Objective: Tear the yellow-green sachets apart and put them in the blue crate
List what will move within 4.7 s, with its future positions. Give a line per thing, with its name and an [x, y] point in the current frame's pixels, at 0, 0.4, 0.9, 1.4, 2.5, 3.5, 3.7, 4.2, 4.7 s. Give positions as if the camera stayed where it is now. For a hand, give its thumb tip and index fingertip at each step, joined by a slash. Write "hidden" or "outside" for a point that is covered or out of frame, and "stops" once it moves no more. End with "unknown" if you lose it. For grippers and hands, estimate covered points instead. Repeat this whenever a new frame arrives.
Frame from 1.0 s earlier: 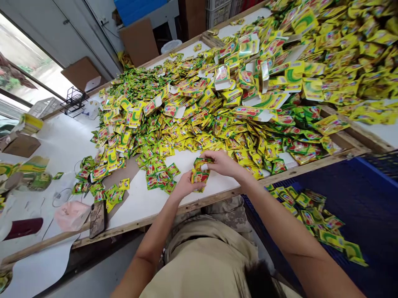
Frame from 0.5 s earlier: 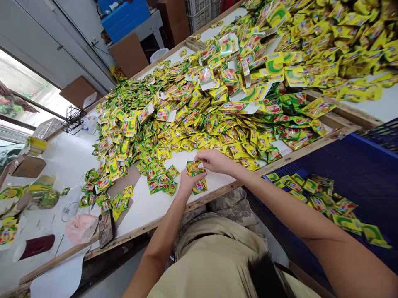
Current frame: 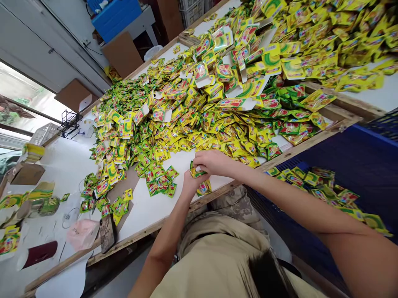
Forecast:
left hand: [210, 175]/[203, 172] [211, 177]/[207, 172] [214, 180]/[208, 174] [213, 179]/[209, 173] [207, 186]/[199, 176] [196, 172]/[199, 170] [195, 171]/[193, 170] [198, 176]/[197, 171] [195, 171]/[194, 172]
right hand: [200, 166]/[196, 169] [204, 161]/[196, 164] [207, 172]/[201, 175] [210, 170]/[203, 175] [202, 166]/[195, 162] [202, 175]/[202, 168] [198, 173]/[200, 169] [199, 176]/[201, 173] [195, 171]/[200, 171]

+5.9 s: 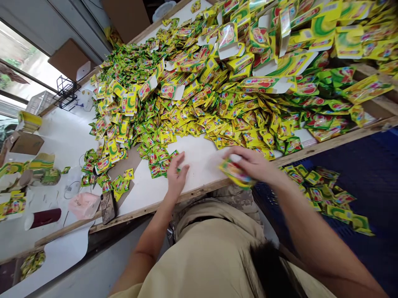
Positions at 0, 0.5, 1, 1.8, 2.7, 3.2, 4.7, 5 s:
green sachet: hidden [176, 155] [184, 149] [198, 158] [206, 154] [209, 157] [218, 160] [217, 159]
yellow sachet: hidden [222, 144] [205, 152] [208, 157] [209, 152] [209, 153] [217, 157] [216, 156]
small yellow-green carton: hidden hidden hidden hidden hidden hidden [167, 117] [198, 147]
flat yellow carton with barcode: hidden hidden hidden hidden hidden hidden [152, 139] [192, 175]
bunch of flat yellow cartons: hidden hidden hidden hidden hidden hidden [139, 118] [158, 126]
left hand: [186, 165]/[184, 155] [182, 160]/[174, 152] [186, 151]/[186, 147] [204, 163]/[200, 154] [206, 163]/[202, 157] [207, 167]/[191, 147] [132, 120]/[129, 113] [144, 128]/[141, 121]
right hand: [236, 161]/[229, 161] [229, 149]/[222, 148] [210, 149]/[215, 149] [210, 158]/[215, 157] [201, 162]/[205, 155] [205, 157]/[207, 153] [215, 159]/[217, 155] [211, 160]/[215, 157]

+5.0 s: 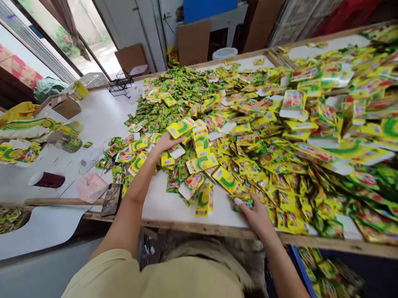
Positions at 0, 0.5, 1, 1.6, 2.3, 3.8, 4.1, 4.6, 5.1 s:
green sachet: [243, 202] [248, 203] [263, 206] [281, 209] hidden [258, 222] [249, 206] hidden hidden
yellow sachet: [243, 198] [249, 199] [264, 201] [284, 204] [256, 190] hidden hidden hidden hidden
small yellow-green carton: [226, 180] [226, 180] [227, 183] [231, 179] [233, 209] [246, 224] [244, 210] [240, 215] [240, 214]
bunch of flat yellow cartons: [193, 142] [201, 158] stops
left hand: [184, 140]/[182, 132] [216, 190]/[212, 175] [242, 201]/[238, 189] [244, 194]/[240, 178] [255, 222]/[254, 216] [265, 235]/[259, 223] [258, 214]/[251, 206] [255, 217]/[249, 205] [252, 218]/[249, 203]

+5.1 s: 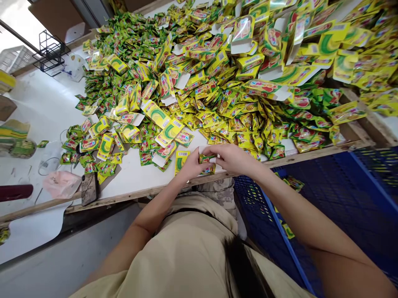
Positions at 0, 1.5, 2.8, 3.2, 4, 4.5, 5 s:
left hand: [213, 164]/[210, 153] [215, 165]/[208, 160] [214, 159]/[210, 160] [215, 162]/[210, 159] [215, 167]/[209, 157] [214, 168]/[210, 156] [219, 178]/[216, 167]
right hand: [217, 158]/[203, 156] [216, 151]/[212, 155] [214, 154]/[209, 154] [217, 147]/[211, 146] [214, 150]/[210, 147] [216, 153]/[206, 156] [222, 161]/[211, 163]

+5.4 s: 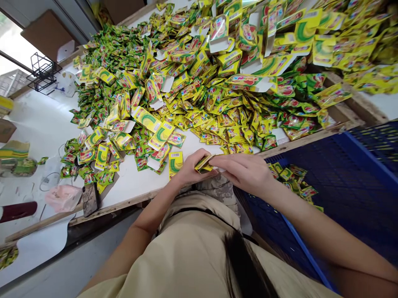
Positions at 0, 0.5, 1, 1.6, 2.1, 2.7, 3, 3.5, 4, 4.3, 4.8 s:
small yellow-green carton: [204, 163] [206, 165] [202, 158] [200, 160] [201, 159] [201, 161] [200, 160] [200, 162] [215, 160] hidden hidden
left hand: [218, 174]/[212, 162] [215, 174]/[212, 165] [214, 164]/[211, 152] [195, 144]/[205, 147] [201, 149]/[204, 147] [199, 155]/[198, 151] [198, 149]/[198, 148] [198, 157]/[197, 152] [193, 157]/[193, 149] [183, 161]/[181, 153] [143, 148]/[142, 149]
right hand: [220, 167]/[207, 166] [217, 174]/[204, 172] [215, 159]/[203, 156] [204, 147]/[204, 146] [204, 152]/[203, 147] [204, 155]/[204, 152] [202, 149]/[203, 148] [204, 155]/[202, 152] [221, 152]/[219, 151] [248, 154]/[245, 152] [218, 146]/[212, 146]

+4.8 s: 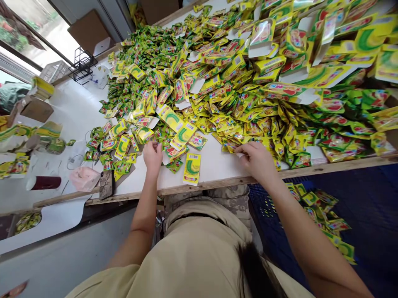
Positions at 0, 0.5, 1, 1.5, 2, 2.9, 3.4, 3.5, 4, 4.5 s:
yellow sachet: [231, 147] [222, 156] [223, 153] [232, 155] [225, 157] [225, 166] [226, 162] [229, 160] [221, 161] [225, 153]
green sachet: [155, 147] [157, 147] [211, 162] [211, 159] [215, 160] [213, 162] [216, 163] [214, 162] [212, 165] [207, 159]
left hand: [162, 144]/[161, 145] [166, 142]/[164, 145] [217, 166]/[215, 162] [212, 162]/[205, 156] [208, 161]/[216, 163] [212, 163]/[209, 162] [213, 169]/[218, 170] [213, 170]/[218, 171] [217, 166]/[209, 163] [208, 157]/[203, 155]
right hand: [242, 154]/[234, 153] [226, 157]/[230, 155] [220, 159]/[226, 153] [233, 151]/[234, 155] [225, 154]/[227, 155] [227, 155]/[229, 165] [229, 155]/[226, 161] [223, 158]/[226, 162] [223, 158]/[224, 161] [232, 155]/[232, 156]

